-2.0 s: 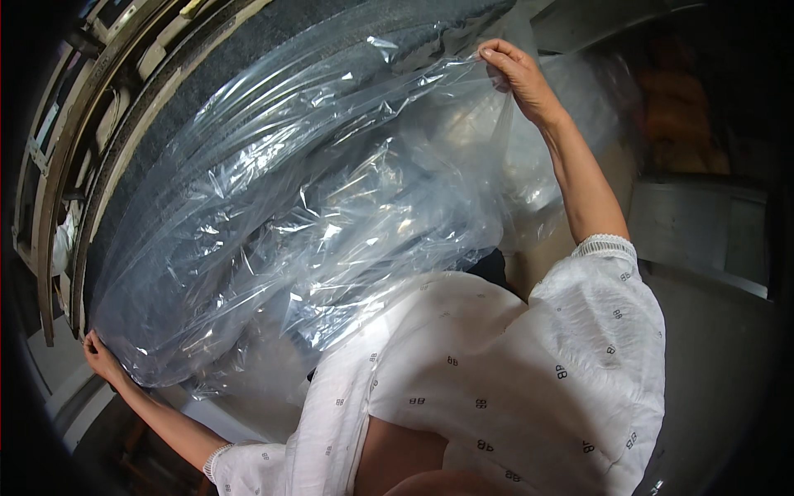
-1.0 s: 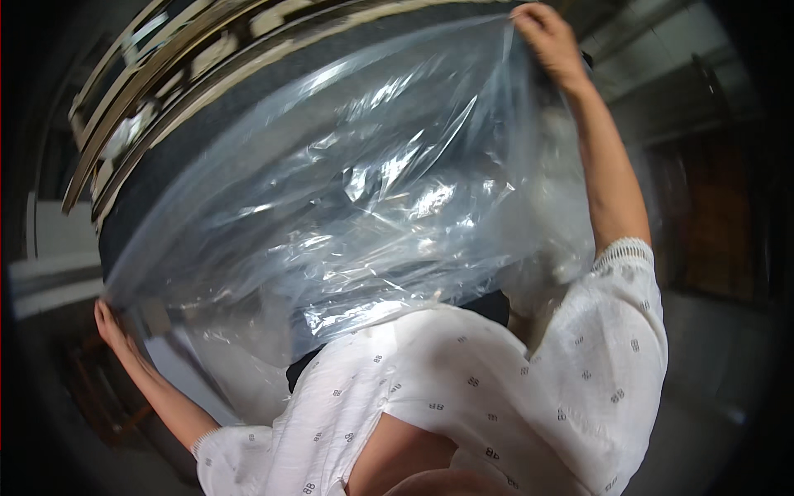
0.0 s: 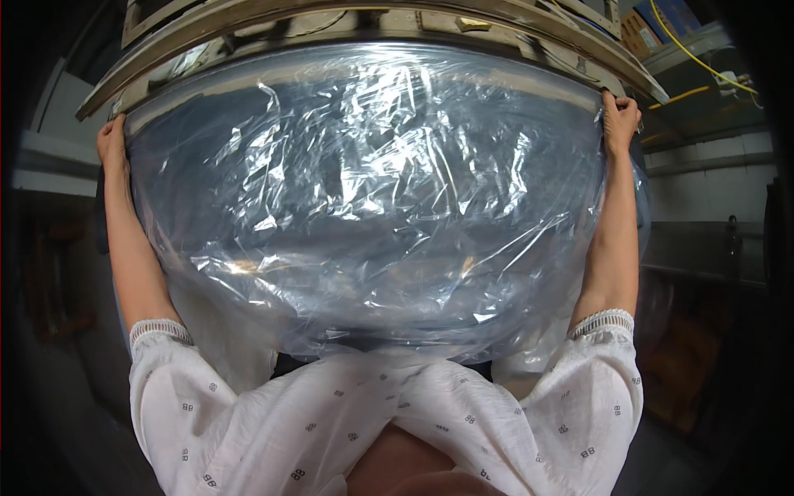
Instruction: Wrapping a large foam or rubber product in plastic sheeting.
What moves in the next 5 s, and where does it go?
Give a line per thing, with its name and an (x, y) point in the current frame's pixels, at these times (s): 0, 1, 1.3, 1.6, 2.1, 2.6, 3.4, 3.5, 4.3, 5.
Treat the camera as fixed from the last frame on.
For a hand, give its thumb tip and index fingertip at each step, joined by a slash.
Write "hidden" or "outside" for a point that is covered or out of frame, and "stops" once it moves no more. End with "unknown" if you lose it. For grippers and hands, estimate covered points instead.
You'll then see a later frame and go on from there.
large clear plastic sheet: (372, 198) (405, 232) (473, 297) (458, 296) (513, 278) (446, 232) (266, 258) (249, 275) (393, 319) (448, 264)
left hand: (121, 115)/(120, 119) (77, 139)/(69, 128) (587, 198)/(587, 170) (364, 131)/(363, 132) (64, 244)/(69, 247) (71, 234)/(75, 235) (99, 172)/(106, 168) (100, 171)/(107, 166) (106, 155)/(107, 151) (83, 214)/(83, 216)
right hand: (604, 92)/(616, 101) (616, 162)/(612, 178) (619, 233)/(620, 232) (574, 327)/(577, 323) (727, 202)/(729, 199) (610, 147)/(620, 134) (169, 203)/(177, 173) (152, 210)/(158, 176) (645, 350)/(651, 333) (612, 247)/(631, 214)

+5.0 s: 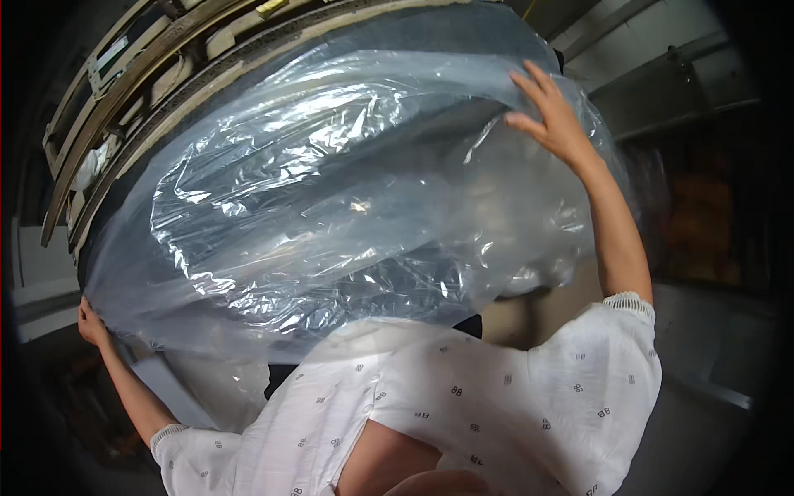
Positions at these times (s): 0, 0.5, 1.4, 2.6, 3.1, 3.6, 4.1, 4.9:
large clear plastic sheet: (347, 205) (340, 211) (298, 214) (292, 178) (297, 175) (291, 179) (334, 216) (422, 207)
left hand: (84, 298)/(85, 302) (78, 297)/(78, 300) (83, 390)/(80, 385) (67, 251)/(68, 247) (64, 263)/(65, 264) (57, 274)/(59, 271) (250, 72)/(239, 34) (81, 313)/(84, 317)
right hand: (517, 119)/(518, 76) (494, 116)/(498, 104) (406, 27)/(419, 26) outside outside outside (467, 50)/(482, 66) (671, 49)/(678, 42)

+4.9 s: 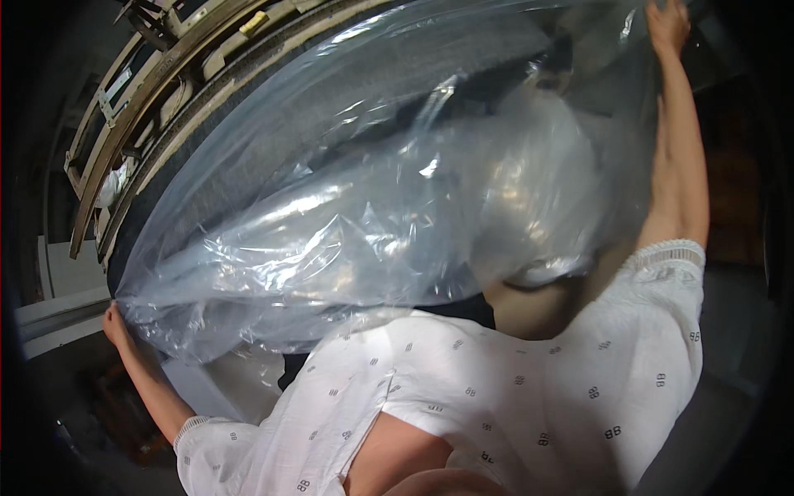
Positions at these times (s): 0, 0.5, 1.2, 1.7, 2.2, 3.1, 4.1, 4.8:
large clear plastic sheet: (378, 192) (352, 193) (240, 271) (229, 259) (293, 197) (326, 202) (287, 194) (302, 176)
left hand: (109, 304)/(112, 308) (121, 332)/(124, 332) (108, 275)/(118, 271) (110, 248)/(114, 246) (113, 246)/(114, 243) (116, 302)/(115, 303) (98, 350)/(98, 342) (97, 260)/(99, 259)
right hand: outside (468, 17)/outside (161, 198)/(157, 174) (240, 123)/(218, 129) (657, 0)/outside (457, 27)/(480, 22) outside outside

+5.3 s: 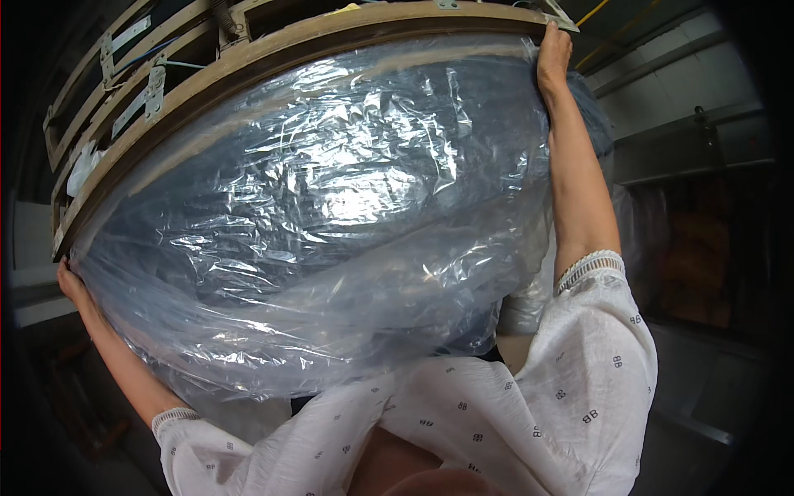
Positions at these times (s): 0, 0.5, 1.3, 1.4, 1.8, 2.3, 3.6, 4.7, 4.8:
large clear plastic sheet: (329, 217) (320, 260) (438, 308) (459, 308) (466, 298) (404, 303) (317, 269) (368, 381) (405, 327)
right hand: (548, 24)/(548, 31) (508, 75)/(497, 81) (494, 202)/(491, 162) (492, 216)/(484, 172) (547, 157)/(549, 134) (587, 282)/(591, 277) (557, 30)/(556, 23) (723, 294)/(725, 278) (733, 230)/(733, 217)

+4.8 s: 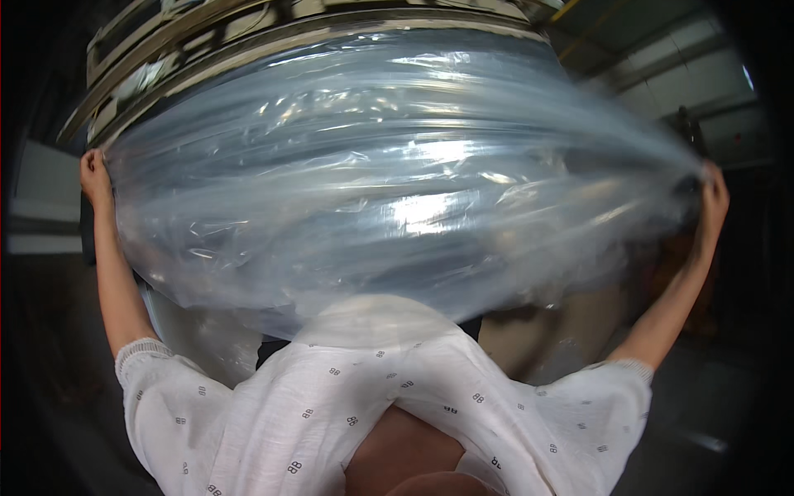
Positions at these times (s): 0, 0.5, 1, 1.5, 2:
large clear plastic sheet: (378, 192) (370, 185) (356, 185) (336, 179) (309, 174)
left hand: (97, 150)/(95, 152) (57, 274)/(54, 275) (65, 264)/(63, 265) (50, 326)/(49, 324) (29, 308)/(27, 299)
right hand: (704, 174)/(703, 164) (540, 126)/(547, 90) (494, 55)/(498, 49) (465, 35)/(469, 32) outside

